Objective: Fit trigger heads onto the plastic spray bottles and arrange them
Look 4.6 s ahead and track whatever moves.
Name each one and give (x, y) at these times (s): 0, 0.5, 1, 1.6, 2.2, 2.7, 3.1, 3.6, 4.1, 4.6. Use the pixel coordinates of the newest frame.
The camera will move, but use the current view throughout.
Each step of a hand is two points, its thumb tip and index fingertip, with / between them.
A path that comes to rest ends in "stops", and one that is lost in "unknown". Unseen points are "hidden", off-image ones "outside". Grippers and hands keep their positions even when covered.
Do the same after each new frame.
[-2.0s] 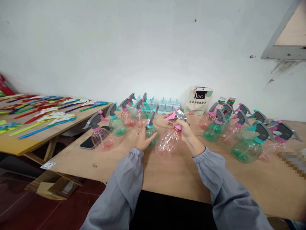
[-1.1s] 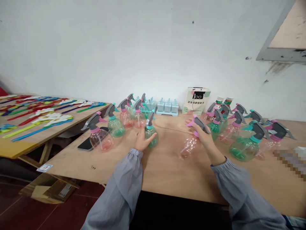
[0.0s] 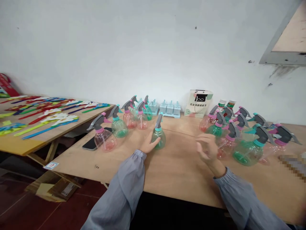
green spray bottle: (158, 135) (169, 141) (175, 140) (171, 143) (170, 145) (169, 144) (169, 142) (174, 136) (185, 130) (193, 120)
pink spray bottle: (142, 118) (142, 118) (143, 116) (144, 131) stops
left hand: (160, 138)/(158, 127) (148, 129)/(147, 123) (148, 119)/(141, 112) (150, 132)/(144, 125) (149, 132)/(144, 127) stops
right hand: (196, 143)/(198, 140) (165, 134)/(167, 125) (171, 127)/(169, 122) (173, 124)/(166, 117) (172, 127)/(170, 124) (174, 125)/(172, 122) (175, 124)/(173, 121) (178, 121)/(177, 121) (183, 120)/(186, 117) (188, 124)/(199, 120)

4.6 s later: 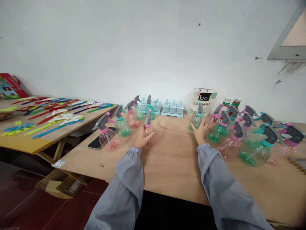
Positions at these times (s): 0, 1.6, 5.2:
pink spray bottle: (149, 130) (174, 137) (171, 139)
green spray bottle: (150, 107) (151, 110) (147, 135)
left hand: (154, 132)/(149, 126) (153, 108)/(153, 104) (152, 133)/(152, 128)
right hand: (192, 124)/(203, 119) (169, 128)/(169, 119) (175, 122)/(174, 122)

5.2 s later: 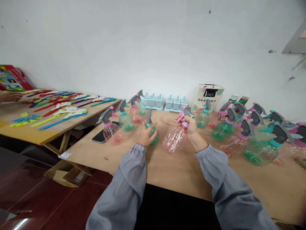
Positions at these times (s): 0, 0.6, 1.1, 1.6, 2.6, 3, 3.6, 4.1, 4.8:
pink spray bottle: (175, 135) (207, 124) stops
green spray bottle: (151, 131) (151, 131) (151, 131) (170, 128) (176, 136) (176, 138) (174, 139) stops
pink spray bottle: (112, 130) (112, 130) (112, 130) (112, 130) (110, 128) (150, 125) stops
left hand: (156, 129)/(156, 124) (156, 129)/(156, 123) (156, 129)/(156, 123) (168, 142)/(174, 133) (118, 127)/(106, 124) (156, 125)/(150, 120) stops
right hand: (180, 118)/(179, 118) (209, 110)/(212, 111) (211, 112)/(227, 107) (167, 123)/(179, 107) (173, 120)/(170, 116) (177, 121)/(173, 116) (178, 120)/(176, 118) (180, 120)/(178, 117) (176, 120)/(175, 117)

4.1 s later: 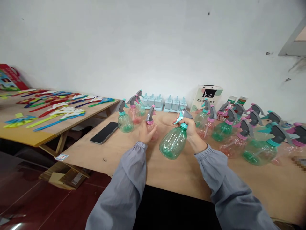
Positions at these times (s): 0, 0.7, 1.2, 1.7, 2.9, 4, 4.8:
green spray bottle: (174, 139) (173, 138) (198, 141) (210, 138) (212, 136) stops
pink spray bottle: (151, 125) (151, 125) (151, 125) (151, 126) (171, 138) (167, 139) (168, 137)
left hand: (155, 126)/(150, 122) (155, 126)/(150, 122) (156, 126)/(150, 123) (156, 126)/(150, 123) (139, 120)/(128, 115) unknown
right hand: (179, 121)/(178, 118) (176, 120)/(175, 118) (200, 124)/(200, 125) (210, 124)/(219, 118) (167, 123)/(165, 118) (171, 122)/(169, 118) (170, 121)/(168, 118)

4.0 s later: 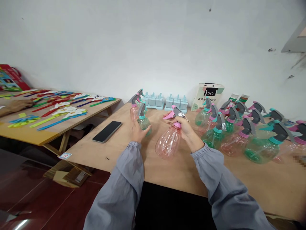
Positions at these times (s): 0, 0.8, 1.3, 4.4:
pink spray bottle: (169, 137) (169, 136) (180, 129) (189, 109)
pink spray bottle: (135, 109) (135, 109) (135, 109) (142, 128)
right hand: (173, 121)/(170, 117) (172, 120)/(169, 116) (177, 118)/(180, 111) (177, 116)/(175, 113)

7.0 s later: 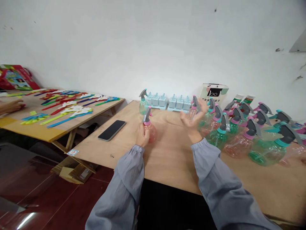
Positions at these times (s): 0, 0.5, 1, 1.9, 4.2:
pink spray bottle: (149, 129) (170, 133) (171, 132) (167, 136) (170, 136)
green spray bottle: (143, 103) (143, 103) (143, 111) (143, 125) (143, 127)
left hand: (148, 126)/(148, 123) (152, 118)/(152, 115) unknown
right hand: (177, 112)/(194, 100) (164, 119)/(165, 112) (163, 119)/(163, 113) (170, 118)/(167, 113) (171, 119)/(170, 117)

